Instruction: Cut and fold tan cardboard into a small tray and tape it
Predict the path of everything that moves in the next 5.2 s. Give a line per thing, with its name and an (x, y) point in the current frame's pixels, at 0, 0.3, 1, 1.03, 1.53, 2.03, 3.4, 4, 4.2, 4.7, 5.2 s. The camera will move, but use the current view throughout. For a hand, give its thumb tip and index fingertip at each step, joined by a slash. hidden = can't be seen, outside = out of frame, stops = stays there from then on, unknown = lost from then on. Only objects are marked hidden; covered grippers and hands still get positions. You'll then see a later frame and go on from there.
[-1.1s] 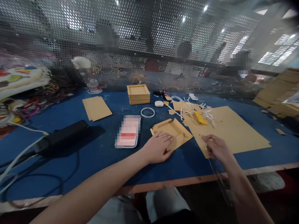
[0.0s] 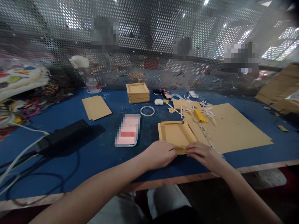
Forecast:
clear plastic ruler: (206, 138) (206, 138) (206, 138) (206, 138) (206, 138) (206, 138) hidden (195, 177) (195, 178) (191, 185) (189, 185)
left hand: (176, 157)/(172, 156) (175, 149)/(169, 151) (175, 149)/(169, 150) (175, 149)/(168, 150) (175, 150)/(168, 151) (175, 150)/(168, 151) (174, 150)/(179, 148) (170, 150)/(178, 148) stops
right hand: (189, 154)/(184, 154) (187, 146)/(185, 148) (188, 145)/(191, 148) (187, 145)/(191, 148) (188, 144)/(191, 147) (186, 142)/(189, 143) unknown

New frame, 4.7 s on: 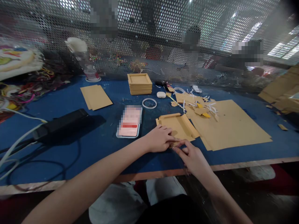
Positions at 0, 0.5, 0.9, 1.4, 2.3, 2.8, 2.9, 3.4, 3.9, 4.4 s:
clear plastic ruler: (195, 177) (193, 178) (196, 179) (206, 176) (215, 161) (212, 141) stops
left hand: (171, 143)/(179, 142) (171, 142)/(179, 141) (172, 142)/(179, 141) (171, 143)/(181, 141) (177, 145)/(175, 137) (175, 143)/(171, 141) (173, 141)/(171, 140) (177, 146)/(172, 145) (174, 138)/(171, 139) (174, 138)/(168, 140)
right hand: (174, 148)/(177, 148) (172, 147)/(176, 153) (174, 147)/(178, 153) (187, 142)/(192, 150) (206, 134)/(207, 139) (191, 135)/(189, 128) (187, 138)/(185, 134) (190, 143)/(186, 143) (186, 134)/(185, 136) (185, 135)/(187, 137)

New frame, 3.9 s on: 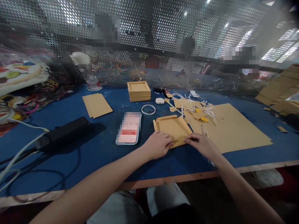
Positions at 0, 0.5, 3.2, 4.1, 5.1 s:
clear plastic ruler: (207, 144) (207, 144) (220, 145) (207, 152) (199, 145)
left hand: (172, 144)/(170, 145) (172, 144)/(167, 146) (174, 148)/(180, 146) (172, 148)/(172, 147) (167, 148)/(170, 146)
right hand: (185, 139)/(184, 142) (184, 140)/(186, 142) (207, 133)/(210, 132) (178, 153)/(181, 152) (175, 151)/(179, 150)

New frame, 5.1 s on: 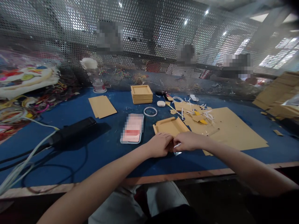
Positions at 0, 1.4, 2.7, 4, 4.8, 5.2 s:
clear plastic ruler: (198, 142) (203, 135) (204, 137) (206, 145) (210, 142) (216, 141)
left hand: (168, 148)/(171, 146) (176, 146)/(173, 144) (184, 145)/(178, 144) (171, 146)/(176, 144) (171, 145)/(178, 146) (173, 144)/(184, 144)
right hand: (176, 151)/(180, 150) (183, 144)/(186, 140) (186, 142)/(188, 143) (180, 148)/(184, 146) (189, 144)/(195, 144) (194, 142)/(200, 142)

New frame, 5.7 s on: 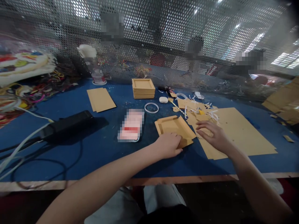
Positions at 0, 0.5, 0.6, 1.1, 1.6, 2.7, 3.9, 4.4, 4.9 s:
left hand: (183, 151)/(178, 144) (181, 149)/(180, 147) (182, 152)/(182, 150) (182, 151)/(178, 151) (177, 150)/(173, 151) (177, 152)/(172, 155) (177, 154)/(172, 155) (176, 154)/(181, 150) (178, 156)/(186, 153)
right hand: (197, 132)/(195, 131) (190, 146)/(188, 147) (191, 148)/(188, 150) (190, 151)/(189, 152) (190, 149)/(192, 152) (191, 147)/(194, 150) (191, 146)/(194, 150) (191, 147)/(193, 148) (199, 144)/(198, 145)

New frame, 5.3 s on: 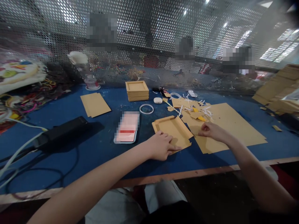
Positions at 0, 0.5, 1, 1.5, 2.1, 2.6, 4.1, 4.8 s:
clear plastic ruler: (208, 135) (218, 154) (225, 156) (217, 159) (204, 153) (209, 145) (200, 126) (202, 127)
left hand: (173, 152)/(181, 149) (174, 152)/(182, 149) (175, 153)/(182, 149) (172, 151)/(181, 149) (166, 151)/(170, 144) (167, 153)/(178, 143) (180, 150)/(174, 145) (178, 145)/(175, 142)
right hand: (198, 132)/(202, 130) (201, 134)/(200, 132) (218, 160)/(215, 153) (192, 155)/(195, 158) (175, 154)/(181, 154) (180, 151)/(187, 149) (188, 124)/(186, 122) (181, 143)/(178, 142)

